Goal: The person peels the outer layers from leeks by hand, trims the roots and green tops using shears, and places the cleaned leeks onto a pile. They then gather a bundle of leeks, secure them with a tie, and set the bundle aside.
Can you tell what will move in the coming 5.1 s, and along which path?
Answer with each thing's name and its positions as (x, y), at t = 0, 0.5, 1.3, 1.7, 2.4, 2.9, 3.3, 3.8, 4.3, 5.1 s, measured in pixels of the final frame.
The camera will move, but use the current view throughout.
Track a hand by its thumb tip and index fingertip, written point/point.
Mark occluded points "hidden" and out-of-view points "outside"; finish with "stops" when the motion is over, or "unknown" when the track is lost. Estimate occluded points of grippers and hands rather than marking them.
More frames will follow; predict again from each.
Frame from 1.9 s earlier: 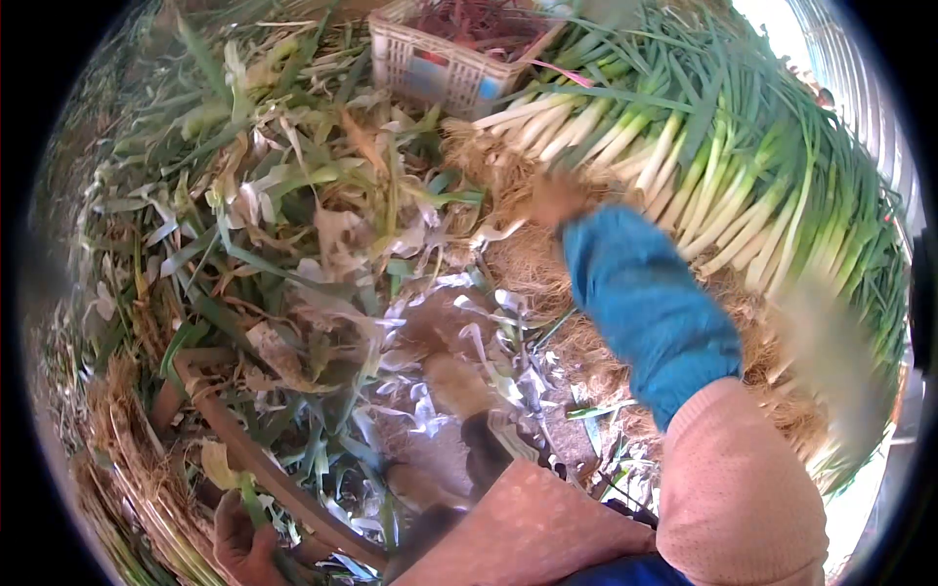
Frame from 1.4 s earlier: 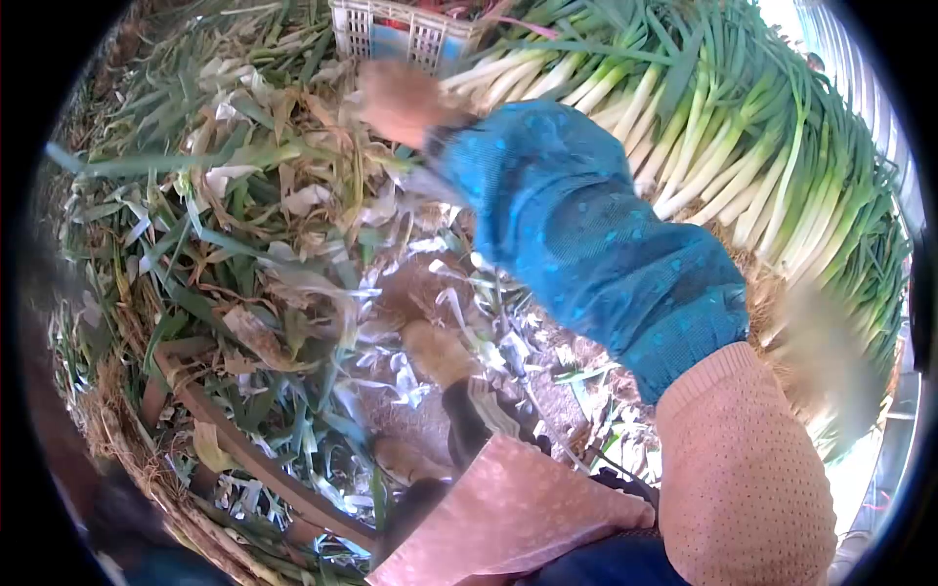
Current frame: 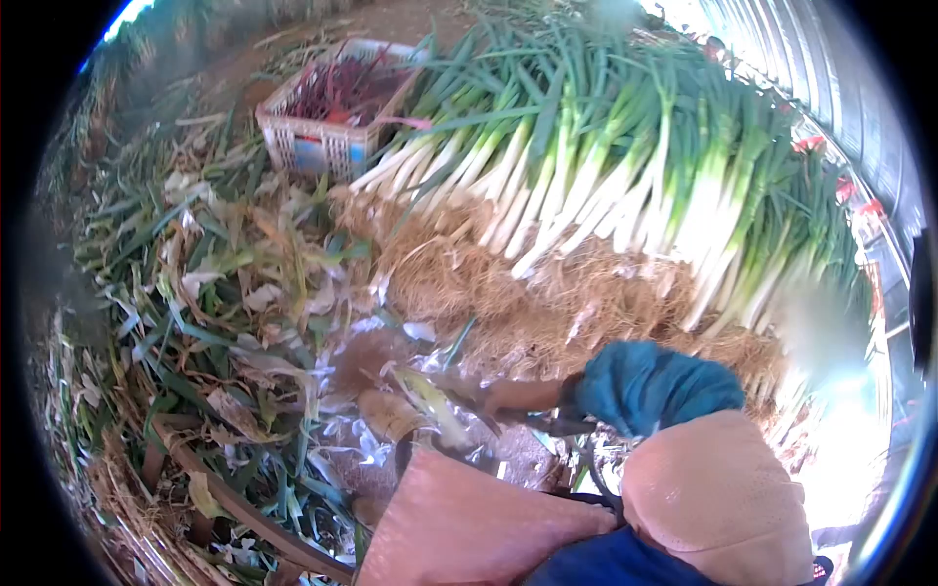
air nozzle peeling tool with hose: (463, 396) outside outside outside outside outside outside outside outside outside
left hand: outside/(284, 571) outside outside outside outside outside outside unknown
right hand: (487, 413)/(481, 412) outside outside outside outside outside outside outside outside outside

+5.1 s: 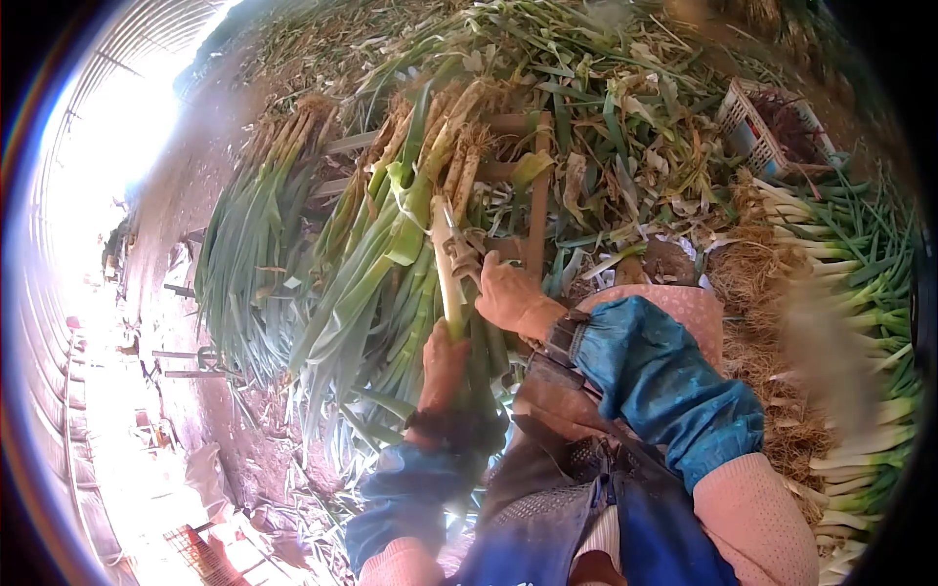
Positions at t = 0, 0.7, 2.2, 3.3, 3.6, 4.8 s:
air nozzle peeling tool with hose: (465, 256) (545, 219) (487, 332) (487, 292) (481, 293) (493, 276)
slender leek: (453, 308) (487, 247) (520, 285) stops
thin leek: hidden hidden (457, 254) (461, 341) (465, 339) (497, 205)
left hand: (467, 343)/(454, 327) (507, 274)/(493, 265) (445, 292)/(434, 290) (455, 373)/(455, 373) (464, 378)/(465, 378) (462, 275)/(449, 255)
right hand: (487, 300)/(499, 273) (550, 268)/(564, 245) (508, 374)/(522, 343) (507, 337)/(522, 309) (502, 328)/(512, 301) (515, 318)/(527, 295)

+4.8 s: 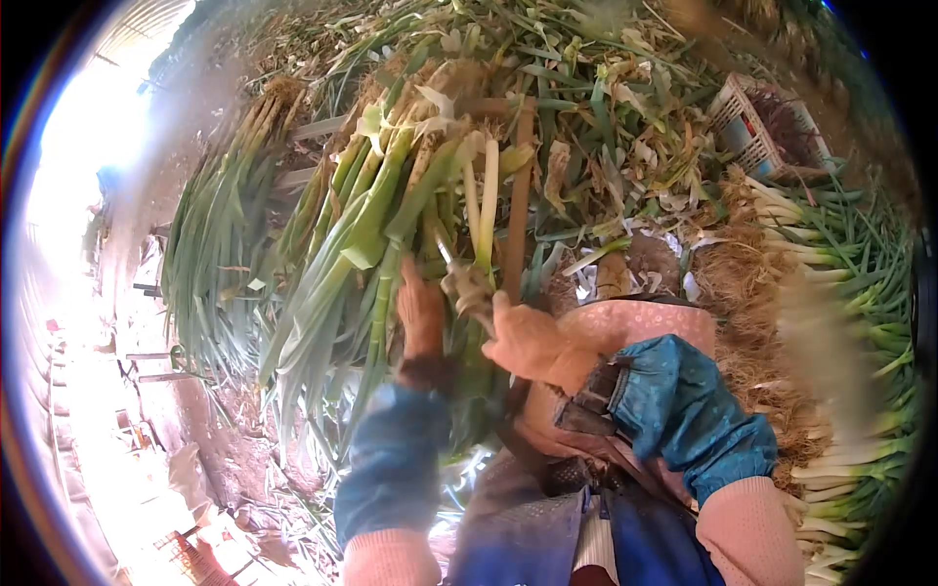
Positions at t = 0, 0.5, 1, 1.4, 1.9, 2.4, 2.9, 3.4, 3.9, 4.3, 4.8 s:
air nozzle peeling tool with hose: (469, 289) (475, 264) (474, 205) (475, 236) (484, 236) (510, 214) (498, 226) (493, 281) (491, 195) (532, 184) (462, 311)
curved leek: (434, 249) (440, 248) (440, 248) (442, 213) (449, 259) (461, 266) (461, 266) (452, 242) (483, 217) (491, 218) (491, 218)
long white-stemmed leek: hidden hidden hidden hidden hidden hidden hidden (411, 219) (411, 219) (411, 219) (422, 246)
left hand: (434, 282)/(420, 260) (499, 488)/(524, 446) (411, 381)/(429, 378) (444, 222)/(432, 219) (455, 273)/(451, 271) (444, 229)/(444, 227) (417, 160)/(407, 158) (463, 283)/(446, 268) (481, 269)/(466, 246) (442, 261)/(436, 250) (419, 286)/(399, 280)
right hand: (493, 336)/(507, 310) (498, 311)/(513, 285) (489, 249)/(503, 232) (494, 279)/(505, 256) (495, 264)/(506, 243) (516, 255)/(536, 234) (510, 271)/(530, 248) (513, 317)/(529, 288) (512, 224)/(523, 209) (531, 218)/(545, 199) (489, 358)/(503, 321)

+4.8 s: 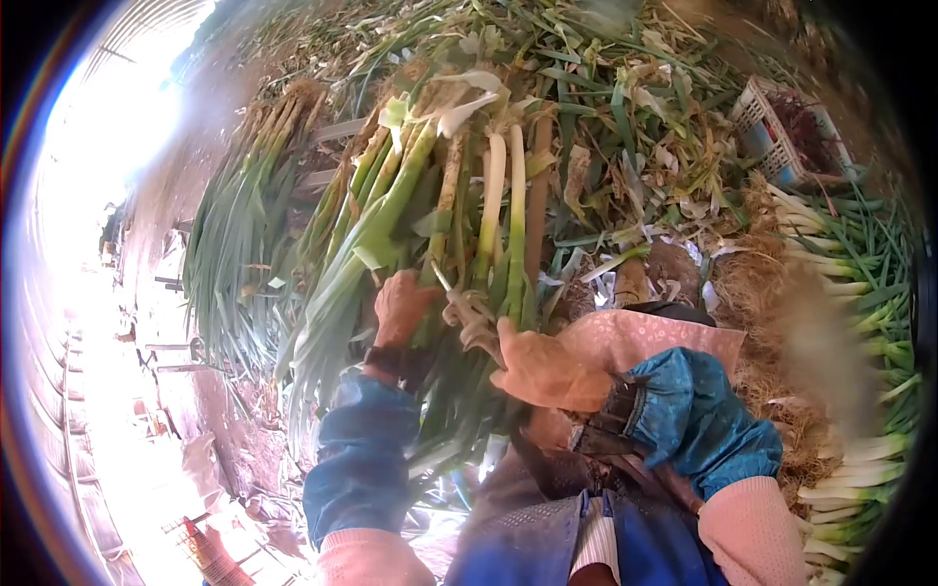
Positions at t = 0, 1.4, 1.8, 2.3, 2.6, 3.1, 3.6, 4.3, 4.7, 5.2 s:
air nozzle peeling tool with hose: (472, 318) (488, 267) (487, 264) (488, 223) (488, 211) (495, 237) (503, 254) (508, 256) (519, 246) (509, 242)
long white-stemmed leek: (435, 252) (501, 298) (532, 252) (504, 189) stops
medium leek: hidden hidden hidden (457, 198) (455, 193) (437, 247) (467, 267) (491, 265) (493, 265) (463, 272)
left hand: (433, 291)/(414, 284) (501, 343)/(486, 338) (537, 329)/(520, 323) (489, 226)/(488, 213) (480, 211)/(461, 212) (446, 266)/(433, 252) (479, 300)/(465, 285) (503, 302)/(486, 283) (505, 301)/(488, 284) (473, 260)/(459, 251)
right hand: (497, 366)/(513, 328) (519, 298)/(529, 277) (518, 298)/(524, 274) (505, 260)/(518, 247) (508, 252)/(519, 238) (518, 287)/(532, 261) (524, 299)/(537, 273) (538, 294)/(549, 270) (540, 286)/(554, 264) (530, 283)/(544, 255)

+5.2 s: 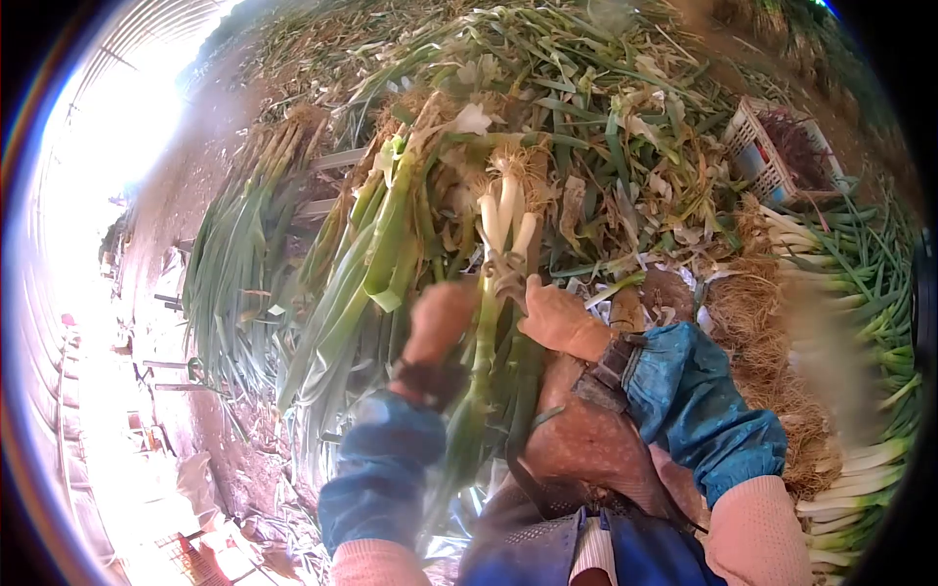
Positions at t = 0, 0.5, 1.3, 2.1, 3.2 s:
air nozzle peeling tool with hose: (506, 278) (463, 286) (463, 342) (493, 320) (497, 335)
thick leek: (402, 256) (402, 246) (414, 286) (431, 294) (408, 343)
left hand: (470, 295)/(456, 286) (403, 273)/(385, 266) (394, 306)/(401, 300) (439, 292)/(425, 285) (410, 378)/(414, 362)
right hand: (526, 318)/(539, 291) (484, 338)/(501, 306) (496, 394)/(506, 344) (512, 369)/(529, 339) (515, 383)/(529, 350)

